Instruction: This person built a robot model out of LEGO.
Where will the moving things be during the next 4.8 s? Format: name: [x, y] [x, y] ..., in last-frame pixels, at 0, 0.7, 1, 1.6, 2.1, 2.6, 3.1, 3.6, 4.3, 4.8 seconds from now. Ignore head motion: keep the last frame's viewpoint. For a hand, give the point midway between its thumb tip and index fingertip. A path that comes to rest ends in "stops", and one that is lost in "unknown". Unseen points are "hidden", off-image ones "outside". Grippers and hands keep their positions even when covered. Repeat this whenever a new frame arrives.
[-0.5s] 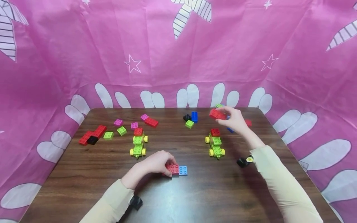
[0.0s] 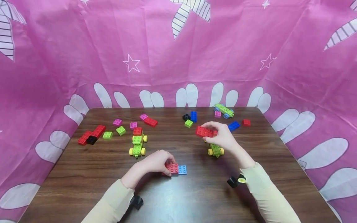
long red LEGO brick: [205, 132] [189, 161] [187, 165] [187, 167] stops
right hand: [207, 133] [190, 164] [189, 168] [188, 170] [184, 169] [181, 170] stops

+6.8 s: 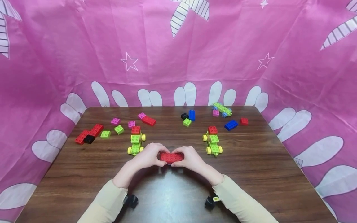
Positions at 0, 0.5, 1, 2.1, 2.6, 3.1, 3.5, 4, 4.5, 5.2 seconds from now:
long red LEGO brick: [180, 157] [181, 152] [183, 148] [183, 142] [183, 142] [183, 141] [183, 139] [182, 136] [183, 133] [184, 138]
long red LEGO brick: [167, 157] [168, 152] [171, 148] [171, 141] [171, 141] [171, 140] [171, 138] [170, 135] [171, 132] [173, 138]
light blue LEGO brick: [173, 164] [173, 159] hidden [176, 148] [176, 148] [176, 148] [176, 147] [174, 143] hidden hidden
green LEGO car with yellow wheels and red top brick: [136, 141] [136, 141] [136, 141] [136, 141] [136, 141] [135, 142] [136, 143] [148, 149] [159, 153] [165, 158]
left hand: [171, 161] [172, 154] [167, 142] [137, 125] [138, 128] [139, 130] [139, 131] [153, 136] [164, 140] [171, 146]
right hand: [174, 162] [174, 156] [176, 151] [176, 143] [176, 144] [176, 142] [176, 141] [175, 138] [175, 135] [177, 141]

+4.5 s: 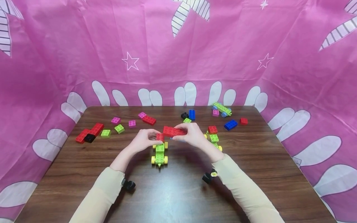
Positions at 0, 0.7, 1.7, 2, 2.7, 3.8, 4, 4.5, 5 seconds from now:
long red LEGO brick: [183, 133] [184, 137] [183, 139] [183, 139] [182, 139] [181, 140] [181, 140] [181, 140] hidden
long red LEGO brick: [171, 131] [173, 137] [172, 140] stops
green LEGO car with yellow wheels and red top brick: [160, 152] [166, 156] stops
left hand: [164, 139] [172, 145] stops
right hand: [176, 134] [178, 140] [176, 143] [176, 144] [175, 144] [175, 144] [174, 144] [174, 144] [170, 144]

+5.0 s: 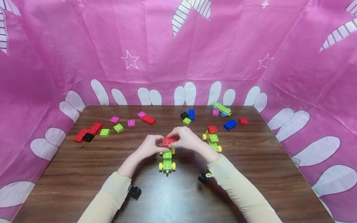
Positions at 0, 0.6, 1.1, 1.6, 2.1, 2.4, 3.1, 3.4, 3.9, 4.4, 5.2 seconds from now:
left hand: [172, 147] [172, 147] [172, 147] [172, 146] [172, 146] [172, 146] [172, 147] [172, 146] [172, 139] [182, 133] [195, 140]
right hand: [170, 143] [170, 144] [169, 144] [169, 143] [169, 144] [169, 144] [170, 144] [170, 143] [187, 128] [210, 123] [216, 129]

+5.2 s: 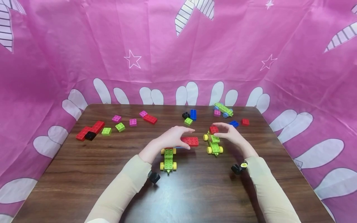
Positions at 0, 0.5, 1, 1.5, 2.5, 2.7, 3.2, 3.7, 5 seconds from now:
green LEGO car with yellow wheels and red top brick: [214, 141] [215, 141] [212, 143] [205, 146] [195, 151] stops
right hand: [218, 129] [217, 131] [216, 131] [207, 135] [195, 139] [195, 140] [195, 141] stops

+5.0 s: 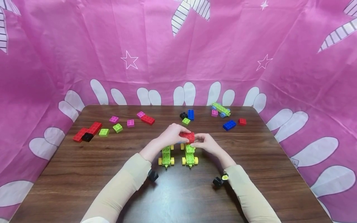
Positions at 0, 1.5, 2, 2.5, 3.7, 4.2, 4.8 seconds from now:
left hand: [194, 139] [194, 139] [193, 138] [194, 139] [194, 136] [176, 127] [137, 125]
right hand: [194, 142] [194, 142] [194, 142] [194, 142] [194, 142] [194, 136] [182, 134]

